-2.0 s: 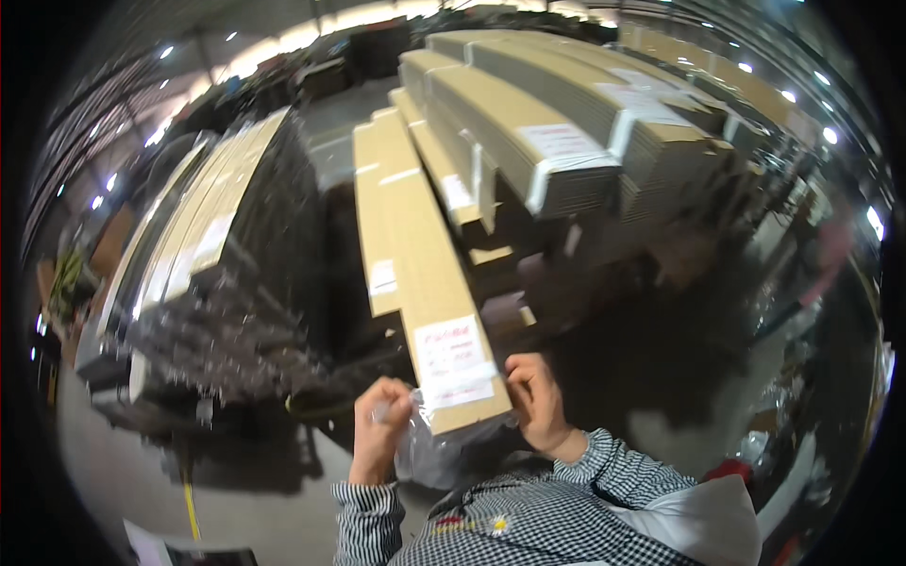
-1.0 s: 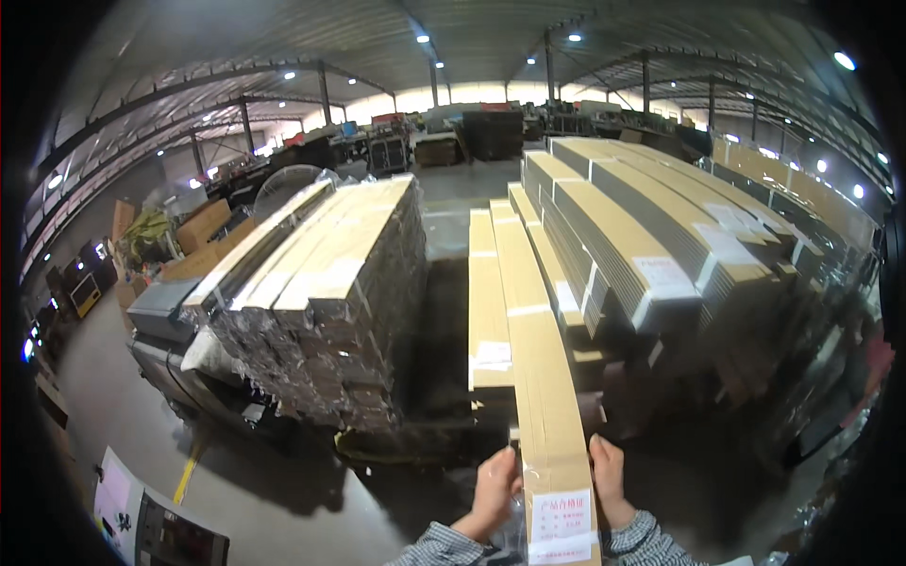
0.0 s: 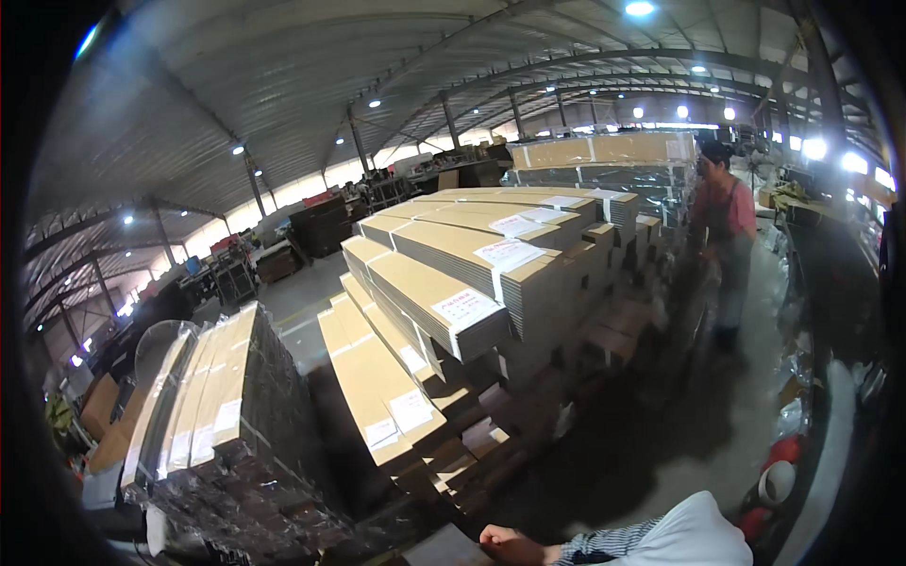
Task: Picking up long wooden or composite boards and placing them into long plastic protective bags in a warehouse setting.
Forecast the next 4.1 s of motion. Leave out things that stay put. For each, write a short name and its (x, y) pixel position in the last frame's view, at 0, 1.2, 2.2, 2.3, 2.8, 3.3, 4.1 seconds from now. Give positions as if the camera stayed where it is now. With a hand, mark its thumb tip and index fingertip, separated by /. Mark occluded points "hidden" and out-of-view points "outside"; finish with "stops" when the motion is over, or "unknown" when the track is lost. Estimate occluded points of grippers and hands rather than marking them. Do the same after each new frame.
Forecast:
long strapped cardboard bundle: (446, 548) (251, 396) (164, 403) stops
long strapped cardboard bundle: (382, 361) (382, 361) (382, 361) (382, 361) (365, 376) (378, 414) (408, 410)
bunch of clear plastic bags: hidden outside (250, 560) outside outside (429, 540) (484, 533)
left hand: outside outside (228, 537)/(207, 526) (240, 548)/(223, 535) (268, 559)/(259, 545) (387, 504)/(379, 496) (462, 530)/(463, 529)
right hand: (483, 544)/(484, 542) (311, 479)/(314, 443) (212, 367)/(209, 354) (270, 359)/(271, 345) (411, 439)/(410, 412) (442, 508)/(436, 501) (522, 488)/(521, 487)

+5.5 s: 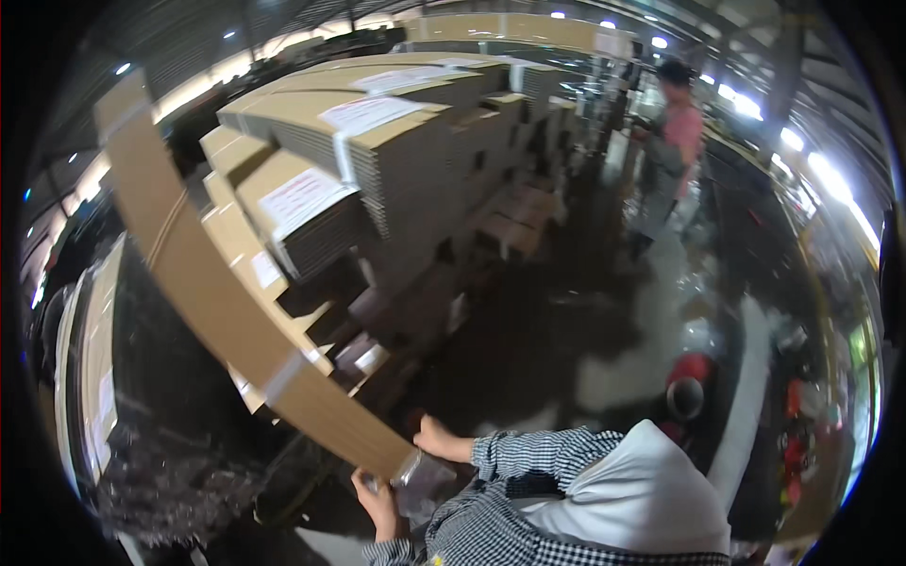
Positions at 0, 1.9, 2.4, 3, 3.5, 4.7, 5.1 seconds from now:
long strapped cardboard bundle: (219, 311) (115, 398) (77, 380) stops
long strapped cardboard bundle: (237, 310) (237, 310) (237, 310) (232, 314) (213, 424) (213, 424) (259, 390)
bunch of clear plastic bags: (418, 488) outside (170, 534) outside outside outside (386, 528)
left hand: (382, 479)/(373, 472) outside (146, 514)/(123, 502) (209, 562)/(193, 551) (221, 555)/(219, 537) outside (357, 523)/(356, 518)
right hand: (415, 432)/(413, 427) (84, 328)/(89, 327) (89, 360)/(91, 354) (268, 395)/(261, 364) (285, 555)/(280, 550) (395, 539)/(405, 535) (407, 476)/(410, 477)

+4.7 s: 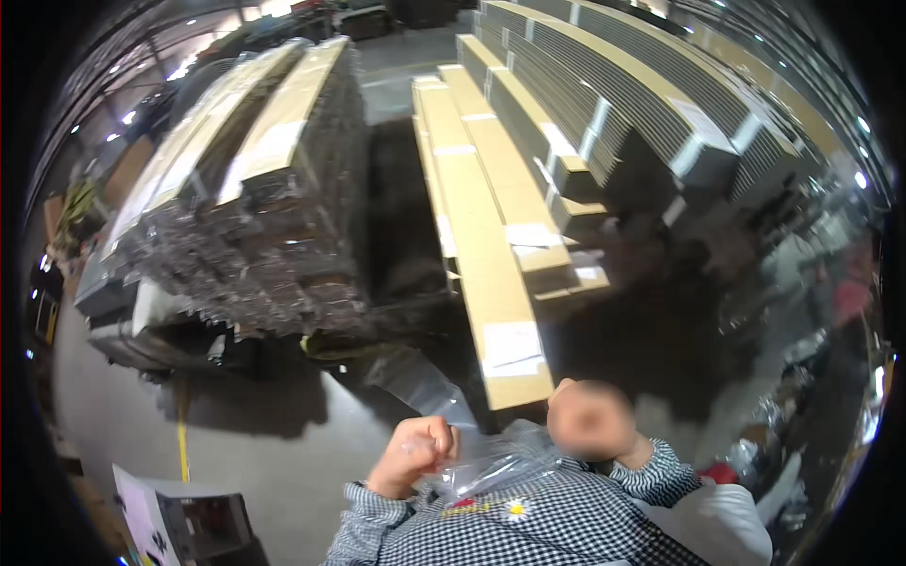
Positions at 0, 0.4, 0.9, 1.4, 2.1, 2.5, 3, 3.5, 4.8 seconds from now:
long strapped cardboard bundle: (477, 233) (508, 232) (500, 201) (483, 225) (514, 327) (483, 275) (433, 196) (379, 114) (263, 104)
bunch of clear plastic bags: (488, 456) (519, 429) hidden hidden (466, 412) (480, 411) (351, 547) hidden (390, 414)
left hand: (454, 442)/(453, 446) (495, 410)/(497, 405) (473, 338)/(472, 336) (465, 356)/(475, 361) (471, 406)/(466, 377) (462, 418)/(460, 405) (241, 488)/(292, 469) (332, 396)/(329, 373) (327, 381)/(324, 363)
right hand: (561, 443)/(568, 444) (575, 391)/(576, 393) (534, 329)/(536, 324) (526, 338)/(518, 350) (532, 374)/(528, 366) (526, 387)/(528, 383) (425, 451)/(422, 414) (399, 76)/(405, 63) (518, 261)/(533, 230)

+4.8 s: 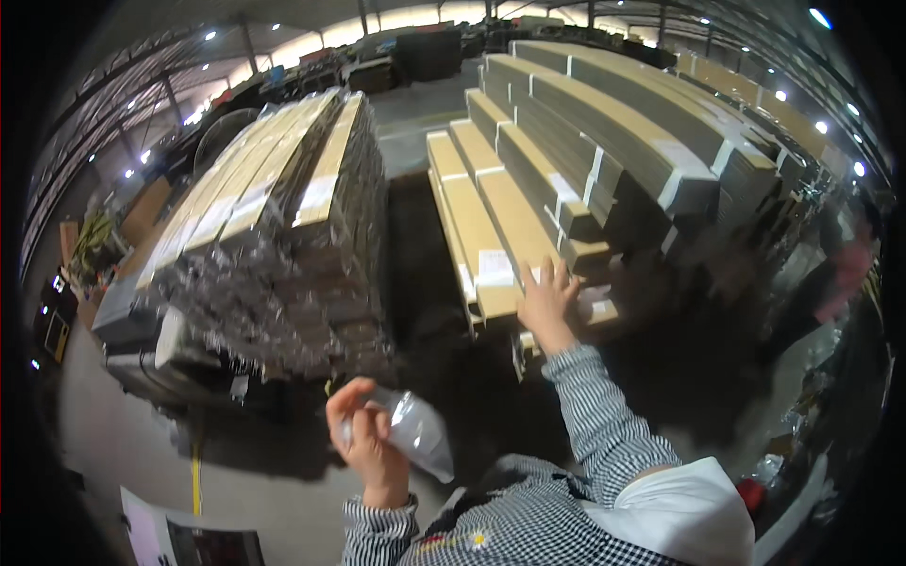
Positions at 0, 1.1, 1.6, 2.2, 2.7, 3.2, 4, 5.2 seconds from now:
long strapped cardboard bundle: (514, 215) (569, 258) (569, 258) (569, 258) (569, 258) (569, 272) (541, 251) (543, 234)
bunch of clear plastic bags: (413, 432) (575, 389) (576, 394) (586, 419) (563, 451) (561, 442) (538, 441) (490, 424)
left hand: (355, 403)/(352, 387) (539, 338)/(542, 332) (544, 362)/(532, 359) (557, 391)/(562, 402) (532, 449)/(549, 436) (564, 415)/(562, 416) (551, 389)/(549, 390) (527, 441)/(523, 421)
right hand: (522, 296)/(533, 265) (602, 351)/(603, 352) (585, 362)/(578, 354) (632, 367)/(630, 395) (623, 427)/(622, 426) (614, 392)/(612, 395) (605, 361)/(600, 367) (580, 422)/(577, 416)

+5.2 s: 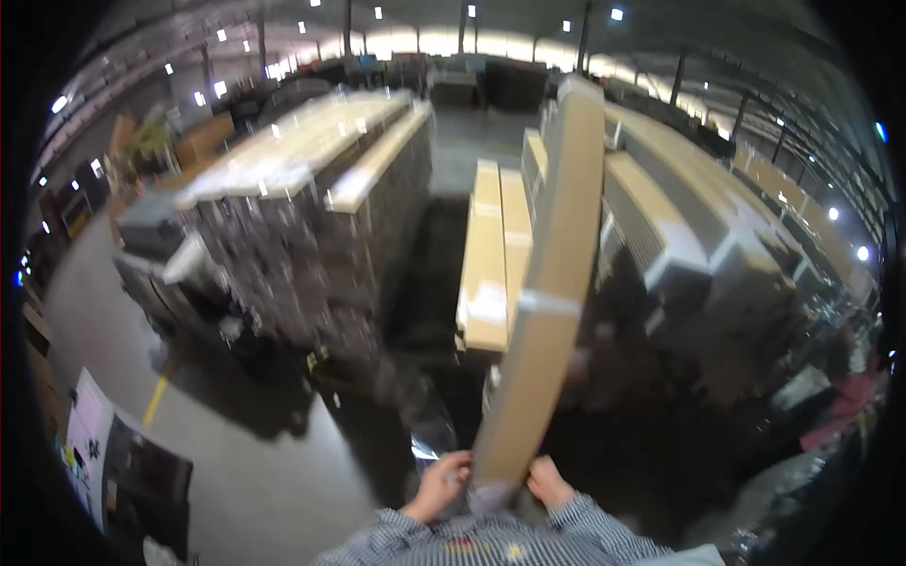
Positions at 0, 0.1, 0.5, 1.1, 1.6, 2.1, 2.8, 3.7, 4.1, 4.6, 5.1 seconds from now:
long strapped cardboard bundle: (549, 290) (515, 316) (494, 358) (498, 336) (505, 299) (520, 251) (414, 448) (476, 300) (429, 195) (369, 145) (369, 145)
bunch of clear plastic bags: (442, 446) (425, 469) (429, 480) (427, 457) (440, 443) (408, 429) (371, 438) (293, 400) (326, 370) (333, 338) (337, 396)
left hand: (466, 472)/(470, 453) (465, 481)/(474, 458) (468, 471)/(472, 456) (474, 435)/(475, 428) (486, 424)/(489, 434) (464, 447)/(461, 435) (405, 454)/(403, 433) (287, 327)/(299, 297) (309, 330)/(311, 321) (331, 324)/(326, 310) (316, 364)/(319, 351)
right hand: (528, 478)/(528, 471) (531, 459)/(526, 451) (535, 441)/(524, 434) (542, 424)/(540, 422) (553, 410)/(536, 411) (530, 442)/(530, 445) (459, 427)/(461, 425) (396, 423)/(404, 399) (447, 139)/(450, 142) (437, 150)/(433, 151) (470, 337)/(491, 313)

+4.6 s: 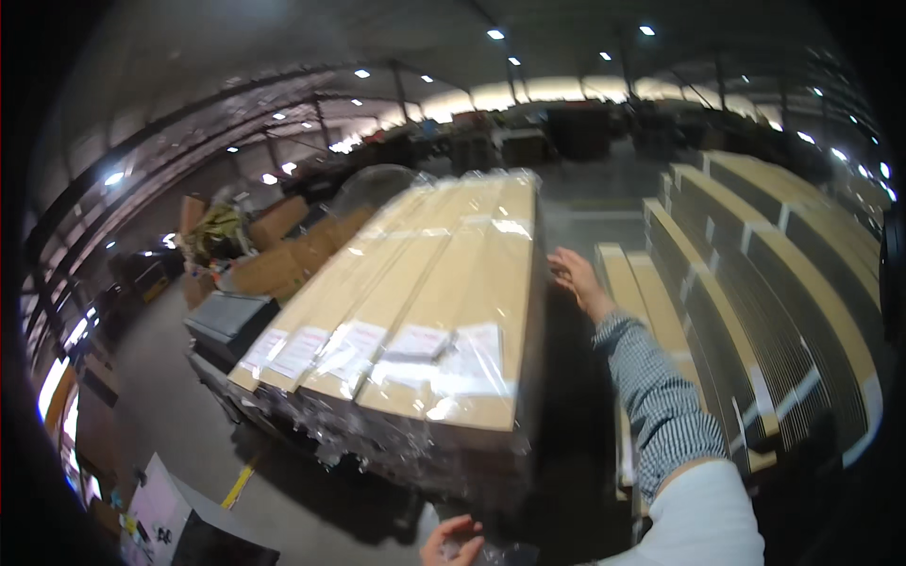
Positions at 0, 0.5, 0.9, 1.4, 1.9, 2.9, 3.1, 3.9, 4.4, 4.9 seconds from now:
long strapped cardboard bundle: (620, 290) (653, 391) (657, 548) (657, 548) (663, 509) (643, 458) (631, 438) hidden hidden (557, 334)
bunch of clear plastic bags: (488, 552) outside outside outside outside outside (540, 562) outside hidden outside
left hand: (484, 535)/(474, 518) outside outside outside outside (583, 550)/(582, 552) (584, 557)/(583, 558) outside unknown
right hand: (569, 255)/(561, 254) (628, 485)/(652, 455) outside outside outside (645, 549)/(640, 553) (633, 552)/(628, 561) outside outside (564, 301)/(561, 263)

